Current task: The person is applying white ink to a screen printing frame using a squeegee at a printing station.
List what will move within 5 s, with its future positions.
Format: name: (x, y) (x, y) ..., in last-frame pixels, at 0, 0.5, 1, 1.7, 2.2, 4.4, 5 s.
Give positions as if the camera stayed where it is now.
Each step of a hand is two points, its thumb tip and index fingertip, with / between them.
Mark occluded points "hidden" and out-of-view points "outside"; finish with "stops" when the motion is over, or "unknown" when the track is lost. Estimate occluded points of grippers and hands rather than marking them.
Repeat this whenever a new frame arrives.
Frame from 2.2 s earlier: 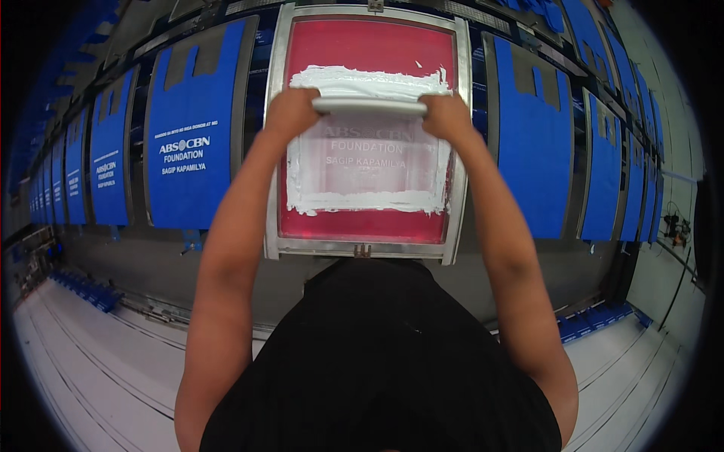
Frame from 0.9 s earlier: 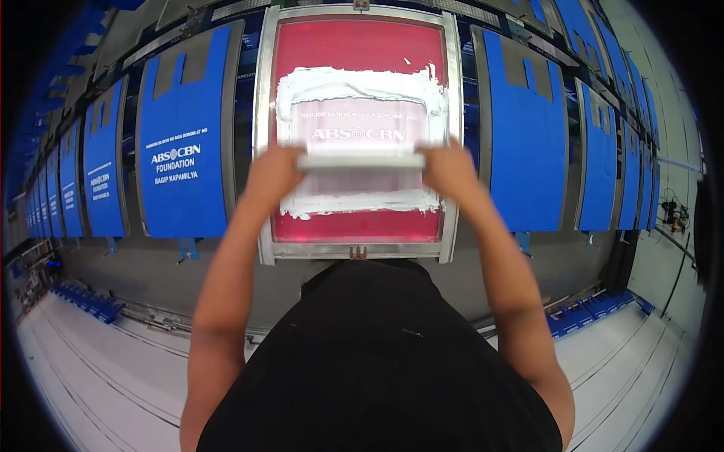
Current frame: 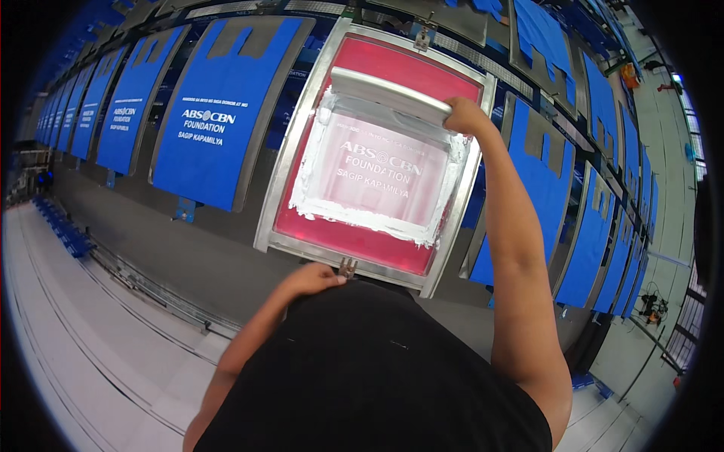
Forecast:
metal squeegee: (390, 97) (379, 122) (370, 212) (388, 183) (513, 241) (536, 232) (519, 278)
red screen printing frame: (382, 156) (376, 159) (384, 155) (397, 156) (518, 216) (532, 218) (532, 218)
left hand: (345, 279)/(334, 284) (352, 281)/(346, 293) (352, 268)/(344, 277) (279, 176)/(275, 168) (434, 232)/(425, 217) (508, 225)/(512, 216) (490, 279)/(497, 269)
right hand: (451, 122)/(443, 107) (425, 147)/(412, 126) (414, 237)/(416, 215) (438, 206)/(442, 195) (545, 263)/(546, 252) (557, 251)/(556, 243) (543, 289)/(542, 278)

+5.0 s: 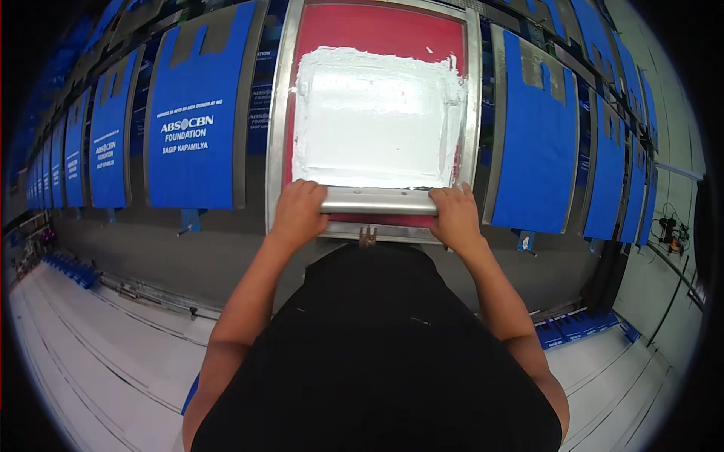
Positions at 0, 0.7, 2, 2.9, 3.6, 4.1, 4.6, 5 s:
metal squeegee: (377, 201) (377, 88) (373, 191) (370, 57) (376, 200) (378, 167) (396, 150) (531, 185)
red screen printing frame: (377, 113) (377, 113) (377, 113) (374, 116) (375, 118) (381, 117) (391, 115) (524, 146)
left hand: (320, 209)/(321, 195) (327, 97)/(319, 82) (309, 197)/(317, 181) (368, 255)/(358, 261) (378, 244)/(373, 260) (363, 239)/(348, 244) (280, 179)/(271, 166) (439, 188)/(419, 168)
right hand: (443, 212)/(435, 195) (442, 102)/(434, 89) (442, 209)/(430, 189) (440, 71)/(431, 56) (417, 214)/(403, 197) (443, 185)/(447, 170) (461, 166)/(462, 156) (577, 217)/(578, 203)

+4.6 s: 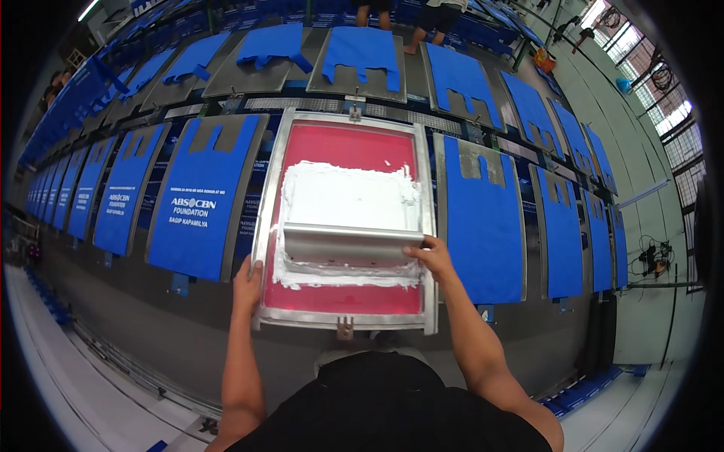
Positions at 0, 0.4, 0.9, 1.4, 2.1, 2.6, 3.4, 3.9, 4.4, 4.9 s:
metal squeegee: (353, 244) (476, 259) (494, 262) (491, 262) (485, 252) (486, 258) (502, 242) (498, 278) (486, 306) (491, 238)
red screen printing frame: (348, 215) (461, 226) (486, 238) (482, 236) (475, 234) (475, 238) (472, 232) stops
left hand: (260, 262)/(254, 253) (388, 271)/(372, 257) (437, 278)/(418, 268) (419, 279)/(408, 270) (416, 267)/(401, 262) (418, 275)/(402, 268) (475, 241)/(473, 235) (461, 289)/(465, 277) (454, 312)/(462, 302) (462, 242)/(458, 233)
right hand: (406, 251)/(409, 244) (525, 273)/(525, 261) (536, 270)/(535, 260) (530, 268)/(527, 260) (524, 257)/(521, 250) (525, 262)/(522, 253) (533, 250)/(528, 243) (528, 281)/(526, 273) (515, 308)/(513, 301) (523, 249)/(516, 239)

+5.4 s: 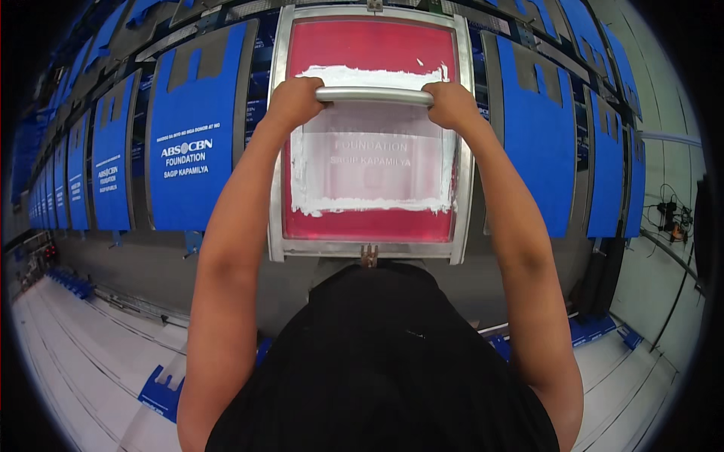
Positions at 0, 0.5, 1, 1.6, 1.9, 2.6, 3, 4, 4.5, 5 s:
metal squeegee: (374, 96) (374, 107) (375, 141) (373, 138) (364, 67) (366, 70) (375, 227) (487, 148) (583, 182) (584, 168)
red screen printing frame: (371, 130) (371, 130) (371, 130) (371, 130) (371, 130) (377, 128) (378, 126) (390, 136) (514, 156) (519, 149)
left hand: (325, 110)/(320, 98) (325, 113)/(322, 102) (318, 151)/(320, 137) (318, 146)/(320, 134) (314, 85)/(297, 64) (381, 268)/(378, 281) (380, 260)/(377, 277) (278, 187)/(272, 178) (460, 191)/(444, 179) (469, 171)/(446, 161)
right hand: (435, 113)/(424, 100) (434, 121)/(424, 107) (436, 154)/(425, 140) (431, 152)/(424, 139) (436, 79)/(420, 63) (409, 77)/(394, 62) (410, 236)/(397, 218) (494, 167)/(484, 157) (588, 197)/(580, 187) (589, 180)/(579, 173)

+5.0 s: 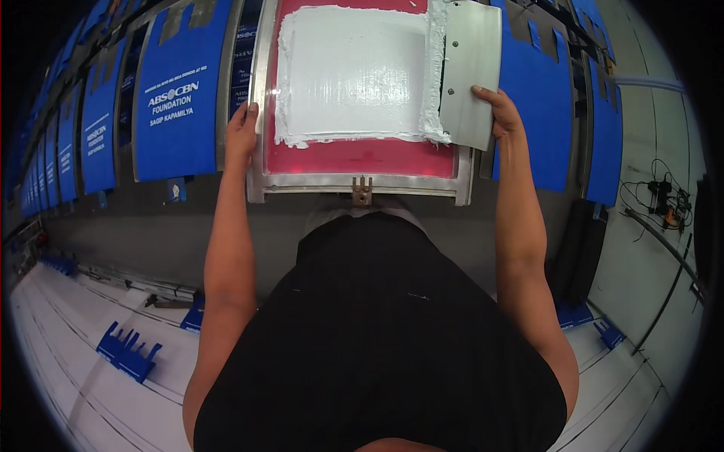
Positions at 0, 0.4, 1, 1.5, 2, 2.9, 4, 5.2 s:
metal squeegee: (466, 75) (464, 82) (432, 41) (348, 25) (365, 150) (365, 141) (363, 138) (363, 5)
left hand: (254, 103)/(249, 101) (256, 110)/(252, 107) (261, 112)/(253, 107) (315, 47)/(304, 16) (302, 167)/(305, 147) (293, 154)/(304, 135) (294, 147)/(306, 128) (311, 62)/(298, 52)
right hand: (471, 88)/(464, 86) (469, 95)/(463, 91) (450, 70)/(448, 56) (398, 29)/(389, 16) (437, 162)/(425, 146) (437, 151)/(421, 135) (435, 154)/(419, 136) (439, 18)/(424, 6)

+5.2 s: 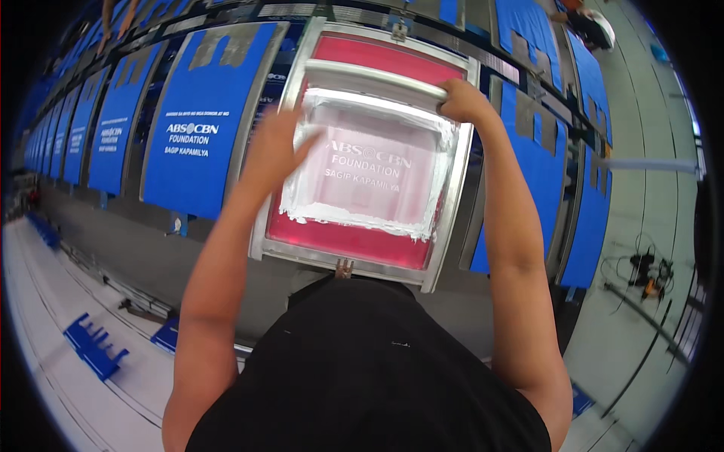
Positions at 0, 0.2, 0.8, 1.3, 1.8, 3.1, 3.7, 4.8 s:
metal squeegee: (379, 84) (369, 89) (358, 214) (360, 209) (375, 179) (379, 188) (378, 196) (370, 229)
red screen printing frame: (369, 153) (365, 149) (366, 153) (366, 159) (365, 162) (375, 166) stops
left hand: (320, 142)/(310, 128) (339, 282)/(333, 290) (352, 281)/(345, 294) (348, 277)/(330, 283) (271, 184)/(261, 174) (272, 186)/(271, 177) (274, 190)/(272, 182) (306, 230)/(311, 217)
right hand: (447, 109)/(435, 92) (429, 110)/(423, 91) (390, 231)/(378, 211) (423, 231)/(430, 219) (435, 200)/(437, 188) (439, 209)/(444, 194) (437, 213)/(442, 196) (432, 245)/(425, 229)

